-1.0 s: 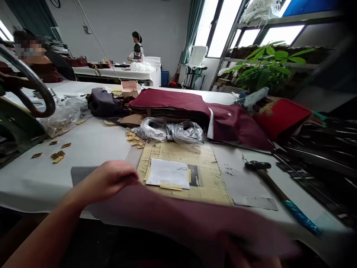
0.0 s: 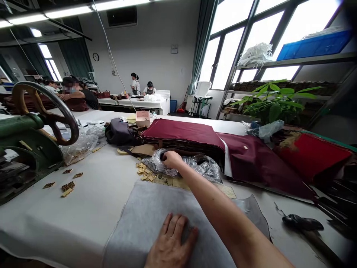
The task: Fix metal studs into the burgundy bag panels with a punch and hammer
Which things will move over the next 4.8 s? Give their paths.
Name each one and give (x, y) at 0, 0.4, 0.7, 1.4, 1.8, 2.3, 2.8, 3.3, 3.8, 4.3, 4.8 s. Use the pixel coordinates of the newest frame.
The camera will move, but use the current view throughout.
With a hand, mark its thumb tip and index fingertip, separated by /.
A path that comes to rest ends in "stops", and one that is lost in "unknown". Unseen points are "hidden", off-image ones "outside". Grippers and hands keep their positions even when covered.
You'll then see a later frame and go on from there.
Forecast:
small silver backing plate: hidden hidden hidden (173, 154) (172, 154) (188, 227) (187, 228) (188, 228) (191, 229) stops
left hand: (190, 244)/(196, 228) (185, 239)/(189, 234) (188, 237)/(190, 232) outside/(193, 235) (199, 260)/(194, 235) (194, 256)/(192, 233) (192, 254)/(191, 234) (192, 255)/(192, 233) (192, 255)/(191, 233) (192, 252)/(193, 235) (195, 253)/(193, 234)
right hand: (161, 161)/(164, 159) (161, 162)/(164, 160) (164, 158)/(167, 157) (172, 151)/(172, 152) (173, 155)/(172, 155) (193, 235)/(186, 228) (194, 233)/(187, 231) (195, 232)/(188, 230) (199, 239)/(189, 228) (204, 174)/(197, 170) (199, 166)/(197, 164)

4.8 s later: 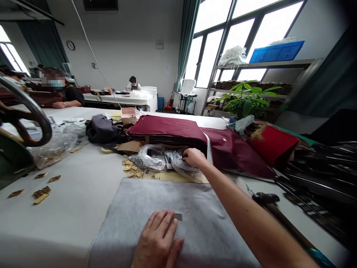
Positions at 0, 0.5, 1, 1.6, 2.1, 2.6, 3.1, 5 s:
steel punch: hidden hidden hidden hidden hidden hidden (175, 158) (175, 180)
small black cover patch: hidden hidden (183, 196) (175, 215) (174, 215) (176, 216) stops
right hand: (185, 159)/(184, 157) (189, 151)/(186, 151) (185, 191)/(180, 188) (183, 220)/(175, 215) (181, 212)/(175, 209) (166, 164)/(168, 167) (176, 166)/(175, 162) (169, 186)/(168, 192)

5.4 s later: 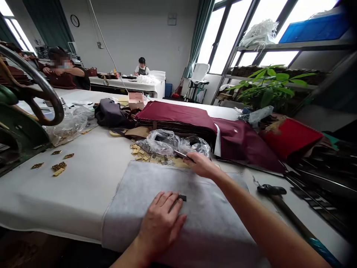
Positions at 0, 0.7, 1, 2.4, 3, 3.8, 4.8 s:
burgundy bag panel with grey backing: (181, 210) (181, 210) (194, 215) (177, 211) stops
hammer with blue-wrapped handle: (293, 220) (293, 220) (293, 220) (293, 220) (293, 220) (293, 220) (269, 197)
steel punch: (183, 156) (181, 174) (182, 246) (196, 179) (188, 184) (186, 190) (186, 190)
left hand: (183, 215)/(185, 201) (184, 213)/(184, 200) (177, 218)/(175, 219) (183, 215)/(184, 201) (182, 215)/(184, 199) (177, 206)/(178, 199) (182, 196)/(180, 198)
right hand: (182, 160)/(186, 164) (189, 177)/(186, 177) (192, 235)/(184, 228) (193, 185)/(189, 178) (187, 194)/(182, 193) (184, 198)/(178, 195) (257, 205)/(242, 176)

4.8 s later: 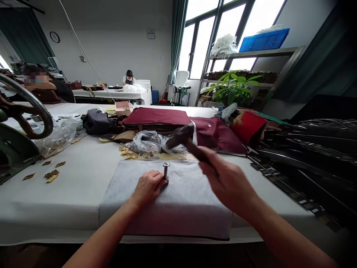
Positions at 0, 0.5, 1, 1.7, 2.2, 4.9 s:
burgundy bag panel with grey backing: (166, 197) (166, 197) (166, 197) (166, 197) (198, 184) (209, 136)
hammer with blue-wrapped handle: (198, 153) (193, 160) (189, 166) (257, 191) stops
steel punch: (166, 172) (166, 173) (165, 171) (89, 169) stops
small black cover patch: (165, 181) (165, 181) (165, 181) (165, 181) (191, 188) (206, 127)
left hand: (165, 180)/(164, 182) (165, 180)/(165, 182) (166, 180)/(165, 183) (121, 164)/(119, 163) (197, 155)/(190, 157) unknown

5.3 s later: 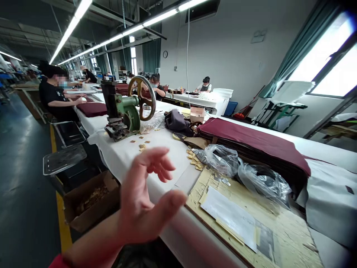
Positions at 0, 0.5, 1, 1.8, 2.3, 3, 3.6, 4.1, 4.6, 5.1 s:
white paper template with yellow tape: (230, 218) (230, 218) (230, 218) (230, 218) (230, 218) (230, 218) (230, 218) (234, 226) (246, 210) (241, 226)
gold metal stud plate: hidden hidden (190, 158) (234, 209) (233, 214) (232, 220) (234, 221) (259, 210) (261, 210) (263, 210)
left hand: (183, 193)/(169, 156) (161, 165)/(160, 160) (170, 163)/(170, 158) (189, 161)/(188, 160) (192, 165)/(188, 163) (224, 182)/(225, 180) (219, 197)/(222, 192) (224, 201)/(218, 201) outside outside/(238, 228)

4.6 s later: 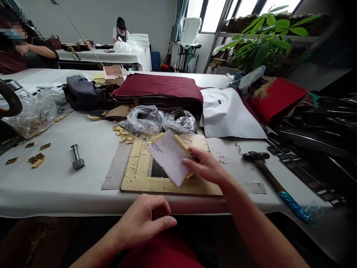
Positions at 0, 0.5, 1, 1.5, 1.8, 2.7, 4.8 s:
white paper template with yellow tape: (170, 156) (172, 168) stops
black strip with yellow backing: (96, 117) (96, 117) (96, 117) (96, 117) (96, 117) (96, 117) (99, 140)
left hand: (175, 211)/(169, 212) (172, 206)/(169, 173) (173, 205)/(170, 173) (165, 171)/(168, 163) (164, 171)/(165, 157) (148, 185)/(151, 166) (89, 154)/(96, 145)
right hand: (181, 162)/(178, 159) (179, 161)/(170, 151) (179, 158)/(174, 150) (175, 164)/(165, 156) (182, 165)/(173, 156) (185, 184)/(185, 166) unknown

